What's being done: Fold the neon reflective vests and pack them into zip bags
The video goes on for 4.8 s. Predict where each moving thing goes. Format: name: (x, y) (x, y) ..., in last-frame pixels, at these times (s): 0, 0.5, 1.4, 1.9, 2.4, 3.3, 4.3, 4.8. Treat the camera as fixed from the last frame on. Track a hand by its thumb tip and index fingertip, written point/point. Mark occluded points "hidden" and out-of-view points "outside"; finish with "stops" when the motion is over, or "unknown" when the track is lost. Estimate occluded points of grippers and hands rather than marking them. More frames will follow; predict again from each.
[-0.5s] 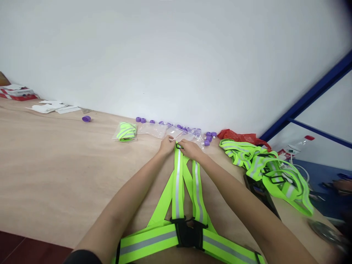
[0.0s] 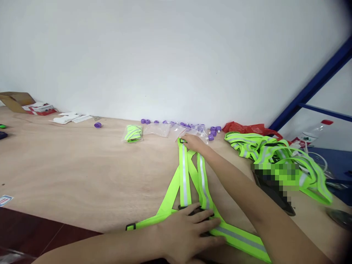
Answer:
neon reflective strap vest: (194, 199) (193, 198) (196, 198) (197, 200) (197, 202) (199, 200) (200, 201) (204, 200)
left hand: (211, 263)/(225, 241) (212, 255)/(224, 243) (130, 247)/(139, 220) (129, 240)/(137, 216) (137, 223)/(133, 203) (134, 220)/(130, 199) (150, 201)/(141, 194) (146, 198)/(146, 185)
right hand: (185, 142)/(181, 140) (183, 142)/(178, 140) outside/(267, 248) outside/(261, 246) (277, 253)/(265, 224) (279, 252)/(266, 226) (283, 237)/(266, 215) (308, 229)/(280, 206)

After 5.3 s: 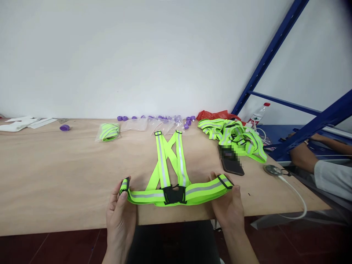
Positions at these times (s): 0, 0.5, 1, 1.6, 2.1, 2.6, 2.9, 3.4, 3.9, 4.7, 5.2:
neon reflective strap vest: (173, 178) (172, 179) (173, 178) (177, 180) (178, 176) (177, 176) (177, 175) (178, 177) (176, 178) (172, 172) (173, 171)
left hand: (126, 188)/(124, 180) (124, 189)/(120, 181) (112, 189)/(117, 185) (141, 201)/(138, 183) (181, 191)/(178, 172) (202, 207)/(204, 191) (200, 208)/(203, 192) (196, 210)/(197, 199) (202, 228)/(200, 201) (178, 226)/(187, 223) (170, 209)/(175, 203)
right hand: (234, 183)/(225, 175) (232, 183)/(225, 175) (213, 202)/(214, 191) (205, 204)/(203, 189) (172, 224)/(168, 205) (175, 226)/(170, 217) (202, 229)/(189, 219) (232, 215)/(226, 196) (224, 196)/(231, 180) (167, 208)/(161, 198) (174, 215)/(158, 186)

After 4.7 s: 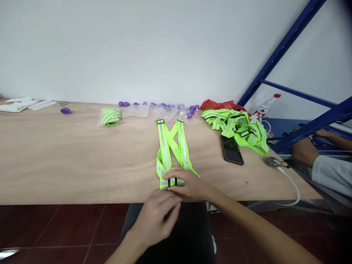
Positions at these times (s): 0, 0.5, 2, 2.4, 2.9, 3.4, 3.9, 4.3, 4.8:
neon reflective strap vest: (174, 158) (175, 156) (177, 160) (176, 160) (178, 160) (177, 160) (179, 164) (180, 169) (179, 167)
left hand: (178, 204)/(187, 202) (171, 190)/(175, 186) (164, 186)/(163, 187) (161, 185)/(159, 190) (177, 188)/(171, 186) (173, 192)/(170, 189) (174, 192)/(169, 191) (174, 201)/(172, 176) (172, 198)/(176, 176)
right hand: (167, 189)/(163, 180) (174, 195)/(160, 169) (195, 186)/(188, 179) (193, 187)/(184, 177) (191, 191)/(186, 177) (195, 191)/(188, 178) (190, 198)/(188, 181) (194, 199)/(187, 187) (196, 196)/(187, 184)

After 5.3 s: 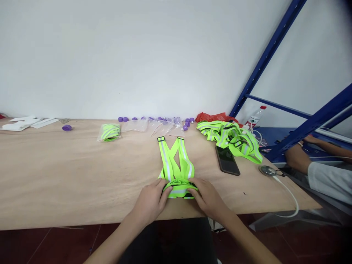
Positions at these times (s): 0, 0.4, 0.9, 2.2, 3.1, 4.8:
neon reflective strap vest: (176, 172) (176, 171) (176, 170) (176, 179) (176, 170) (178, 169)
left hand: (170, 186)/(169, 191) (168, 174)/(169, 175) (168, 175)/(168, 181) (177, 213)/(173, 188) (170, 170)/(170, 175) (170, 170)/(178, 174)
right hand: (190, 187)/(185, 182) (186, 179)/(186, 179) (186, 180)/(183, 173) (185, 207)/(181, 183) (178, 171)/(183, 176) unknown

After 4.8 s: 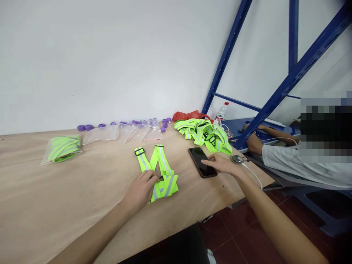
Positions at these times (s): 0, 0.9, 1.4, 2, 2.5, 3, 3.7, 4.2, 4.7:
neon reflective strap vest: (159, 178) (160, 178) (160, 178) (159, 178) (160, 177) (160, 177) (158, 179) (158, 179) (160, 193)
left hand: (151, 182)/(159, 184) (151, 181)/(159, 183) (152, 181)/(159, 183) (152, 181)/(160, 183) (152, 181)/(160, 183) (152, 181)/(160, 183) (151, 181)/(160, 183) (154, 179)/(158, 179) (157, 198)/(158, 201)

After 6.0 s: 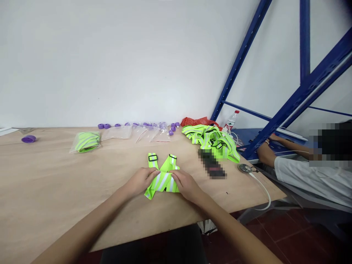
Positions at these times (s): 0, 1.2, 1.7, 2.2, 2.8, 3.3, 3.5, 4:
neon reflective strap vest: (163, 179) (164, 180) (165, 173) (164, 170) (161, 169) (156, 169) (157, 169) (161, 169)
left hand: (160, 171)/(155, 182) (158, 189)/(160, 178) (159, 160)/(162, 159) (159, 163)/(154, 160) (158, 159)/(154, 155) (155, 158)/(152, 154) (155, 159)/(152, 155) (157, 160)/(155, 157)
right hand: (172, 174)/(167, 176) (171, 192)/(169, 183) (170, 170)/(170, 170) (170, 166)/(169, 161) (166, 164)/(164, 160) (161, 164)/(160, 157) (163, 160)/(163, 155) (166, 156)/(166, 155)

